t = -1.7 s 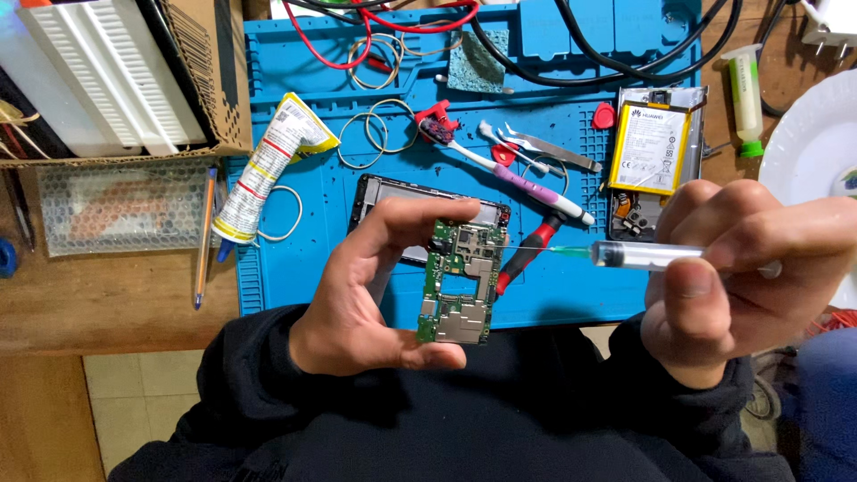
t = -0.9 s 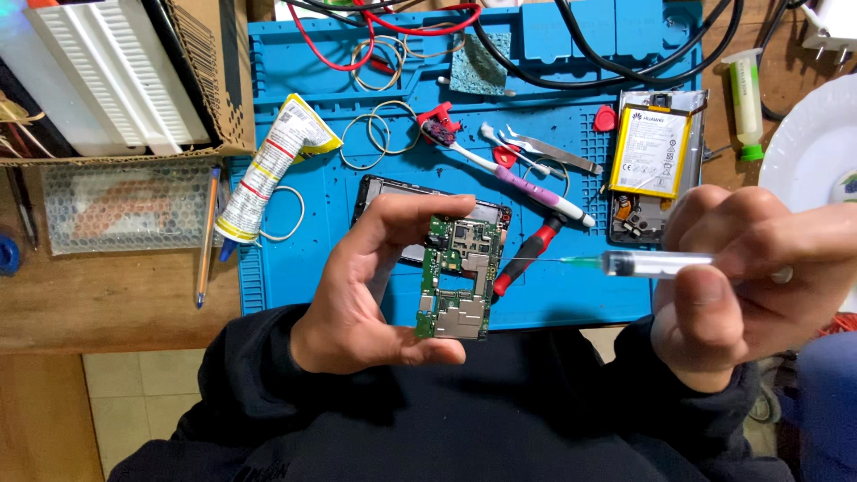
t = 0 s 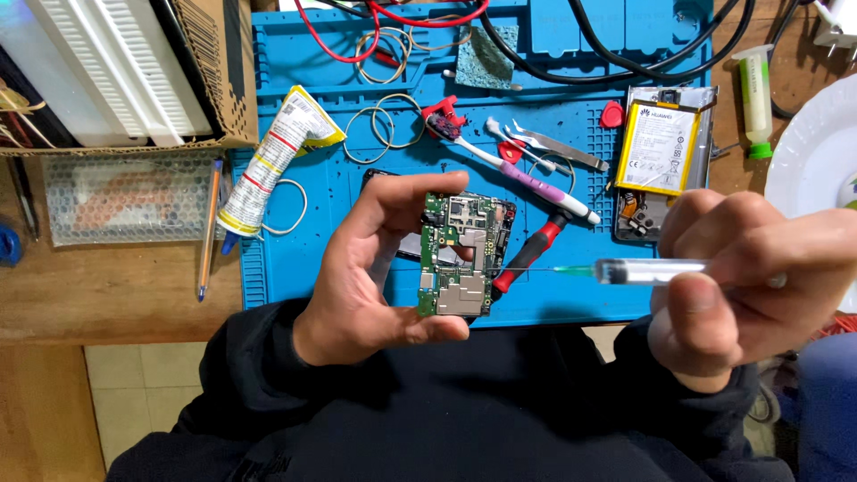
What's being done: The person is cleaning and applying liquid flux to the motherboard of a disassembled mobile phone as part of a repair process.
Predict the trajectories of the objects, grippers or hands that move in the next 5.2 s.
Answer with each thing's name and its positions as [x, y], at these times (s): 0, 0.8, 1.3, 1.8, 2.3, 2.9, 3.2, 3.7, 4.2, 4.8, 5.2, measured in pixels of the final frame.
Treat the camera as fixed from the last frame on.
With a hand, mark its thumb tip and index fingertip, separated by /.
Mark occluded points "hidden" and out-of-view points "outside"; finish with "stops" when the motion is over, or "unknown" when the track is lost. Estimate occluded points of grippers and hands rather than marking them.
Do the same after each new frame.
green phone motherboard: [457, 256] [460, 254] [431, 229] [433, 231] [431, 240] [428, 239] [430, 256] [448, 267] [450, 274] [457, 266] [449, 266]
clear syringe with needle: [659, 272] [627, 290] [592, 222] [557, 225] [538, 229] stops
pink and white toothbrush: [514, 171] [514, 171] [514, 171] [514, 171] [515, 170] [605, 140] [559, 275] [546, 299] [539, 282] [551, 254] [571, 233]
left hand: [459, 336]/[451, 185] [466, 331]/[451, 185] [449, 305]/[419, 153] [448, 307]/[415, 159] [447, 313]/[418, 166] [444, 313]/[422, 166] [432, 330]/[422, 185] [466, 349]/[437, 202] [460, 362]/[442, 206] [456, 355]/[449, 195] [449, 353]/[438, 197]
right hand: [698, 270]/[738, 272] [660, 297]/[706, 293] [581, 240]/[622, 237] [545, 232]/[577, 236] [530, 191]/[566, 179] [602, 158]/[631, 127] [572, 272]/[571, 258] [548, 309]/[571, 282] [544, 297]/[568, 275] [547, 264]/[579, 253] [570, 243]/[606, 238]

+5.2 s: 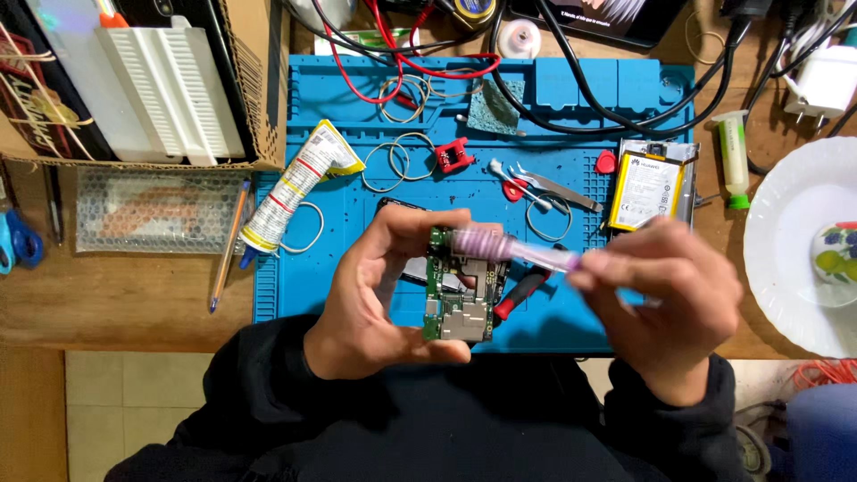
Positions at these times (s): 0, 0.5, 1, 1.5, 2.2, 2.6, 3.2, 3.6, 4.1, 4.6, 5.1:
green phone motherboard: [462, 284] [460, 285] [455, 288] [449, 294] [454, 300] [454, 296] [474, 296] [474, 299] [462, 272] [475, 274] [475, 279]
pink and white toothbrush: [569, 262] [598, 259] [577, 292] [592, 281] [588, 270] [571, 301] [554, 310] [548, 323] [565, 252] [563, 246] [538, 288]
left hand: [459, 362]/[454, 223] [459, 362]/[452, 222] [461, 370]/[447, 226] [448, 377]/[441, 233] [453, 382]/[455, 237] [454, 380]/[453, 235] [477, 370]/[468, 233] [477, 376]/[470, 235] [474, 341]/[443, 211] [486, 341]/[461, 219] [484, 348]/[467, 217]
right hand: [568, 272]/[600, 269] [595, 265]/[630, 259] [574, 300]/[607, 290] [588, 293]/[624, 280] [584, 282]/[617, 270] [569, 317]/[591, 293] [551, 322]/[570, 298] [547, 337]/[565, 314] [574, 262]/[595, 240] [563, 261]/[591, 248] [546, 303]/[555, 273]

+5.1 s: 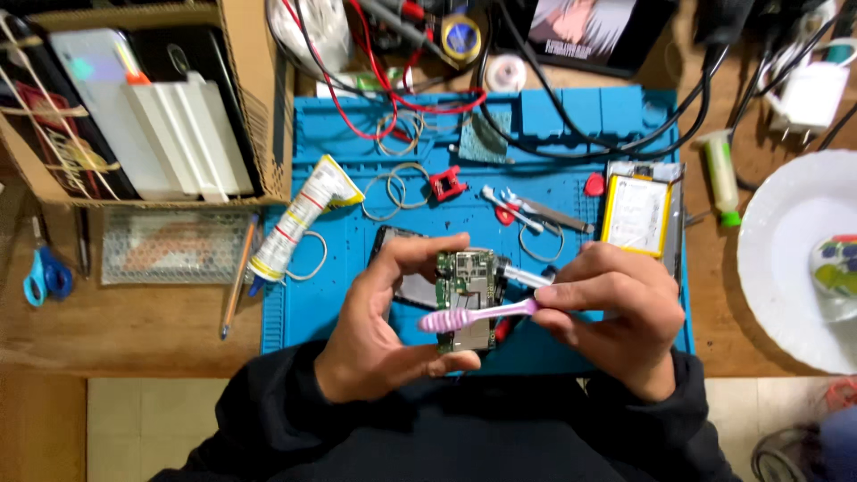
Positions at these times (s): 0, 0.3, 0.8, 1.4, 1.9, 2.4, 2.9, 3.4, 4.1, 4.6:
green phone motherboard: [466, 300] [455, 294] [420, 274] [430, 276] [458, 290] [461, 294] [442, 284] [446, 292] [454, 296] [453, 299]
pink and white toothbrush: [528, 307] [572, 299] [539, 282] [558, 264] [528, 280] [524, 304] [539, 314] [547, 323] [534, 308] [531, 313]
left hand: [475, 365]/[458, 242] [467, 360]/[445, 231] [423, 336]/[410, 210] [446, 334]/[418, 214] [471, 353]/[449, 231] [474, 366]/[454, 238] [459, 349]/[432, 227] [463, 359]/[435, 237] [470, 363]/[445, 240] [466, 370]/[445, 240]
right hand: [536, 321]/[544, 292] [552, 269]/[566, 256] [535, 270]/[528, 241] [548, 267]/[547, 242] [546, 262]/[561, 244] [541, 289]/[555, 271] [547, 298]/[562, 278] [545, 309]/[554, 287] [539, 305]/[553, 279] [535, 311]/[550, 286]

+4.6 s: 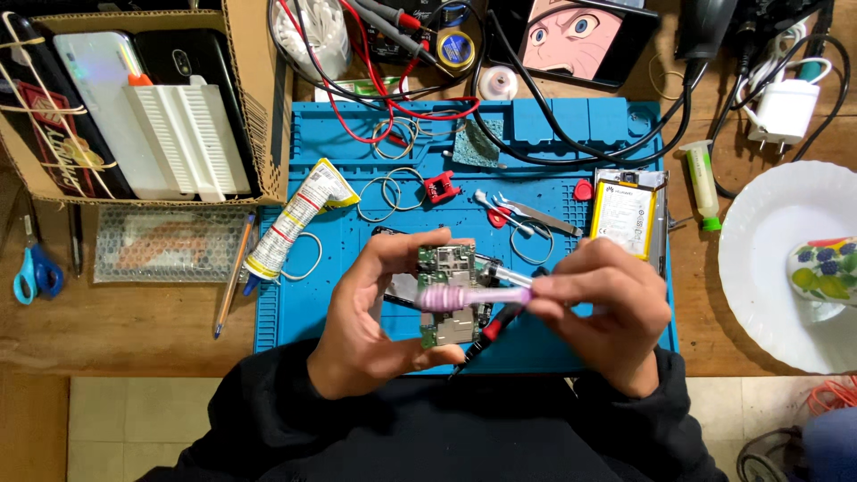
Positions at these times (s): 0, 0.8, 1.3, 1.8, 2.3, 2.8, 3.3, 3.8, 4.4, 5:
green phone motherboard: [449, 295] [435, 286] [413, 277] [398, 279] [395, 292] [401, 293] [410, 286] [414, 293] [420, 303] [428, 309]
pink and white toothbrush: [525, 295] [528, 308] [560, 242] [497, 253] [486, 239] stops
white cotton swab: [503, 214] [503, 214] [503, 214] [503, 214] [503, 214] [511, 221] [509, 244] [477, 304] [479, 291] [493, 258]
left hand: [460, 363]/[441, 238] [451, 353]/[427, 235] [430, 342]/[397, 222] [412, 341]/[377, 222] [408, 354]/[381, 232] [415, 355]/[386, 233] [424, 349]/[398, 231] [420, 362]/[407, 235] [424, 368]/[417, 243] [430, 373]/[428, 249]
right hand: [527, 309]/[542, 285] [529, 322]/[543, 297] [576, 254]/[579, 240] [506, 248]/[538, 253] [523, 226]/[541, 222] [531, 225]/[549, 231] [528, 265]/[525, 249] [497, 305]/[501, 288] [486, 301]/[500, 286] [507, 256]/[522, 245]

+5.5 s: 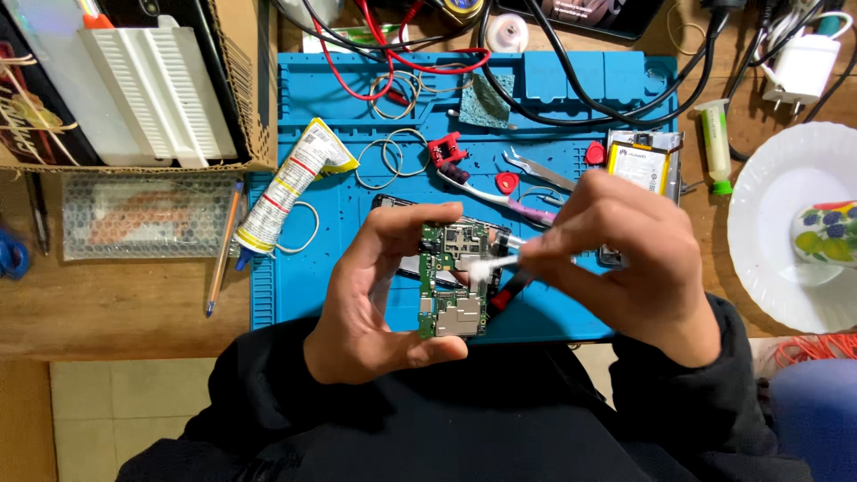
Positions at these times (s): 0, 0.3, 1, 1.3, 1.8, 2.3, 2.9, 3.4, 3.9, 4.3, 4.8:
white cotton swab: [512, 261] [522, 241] [520, 248] [515, 263] [530, 240] [527, 240] [523, 265] [511, 267] [477, 271] [481, 273] [486, 256]
right hand: [513, 272]/[535, 250] [524, 243]/[549, 227] [525, 246]/[531, 241] [517, 265]/[527, 248] [535, 234]/[553, 222] [528, 242]/[546, 224] [528, 261]/[534, 258] [519, 263]/[528, 243] [492, 269]/[495, 257] [498, 272]/[501, 263] [510, 253]/[520, 239]

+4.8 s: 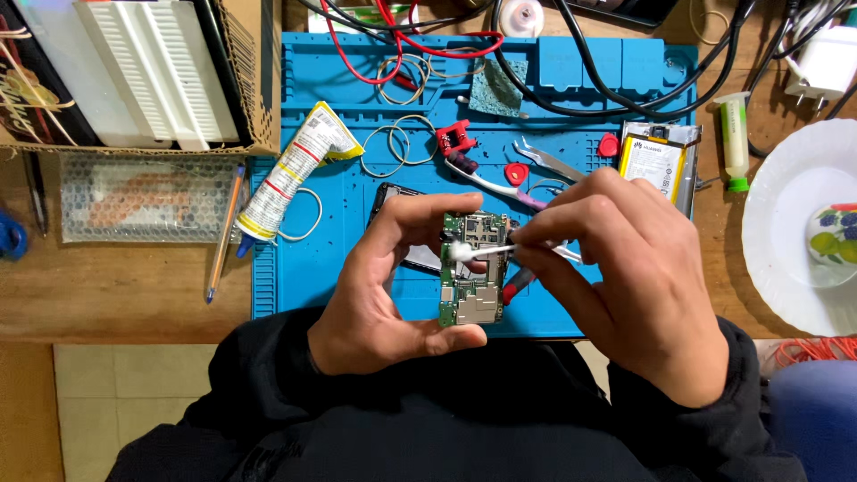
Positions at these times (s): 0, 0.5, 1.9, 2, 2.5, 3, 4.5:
white cotton swab: [498, 249] [490, 263] [490, 265] [492, 262] [496, 270] [493, 255] [491, 262]
right hand: [521, 246]/[532, 232] [518, 261]/[515, 254] [508, 269]/[513, 254] [511, 264]/[517, 255] [518, 263]/[521, 254] [528, 258]/[531, 238] [505, 258]/[513, 249]

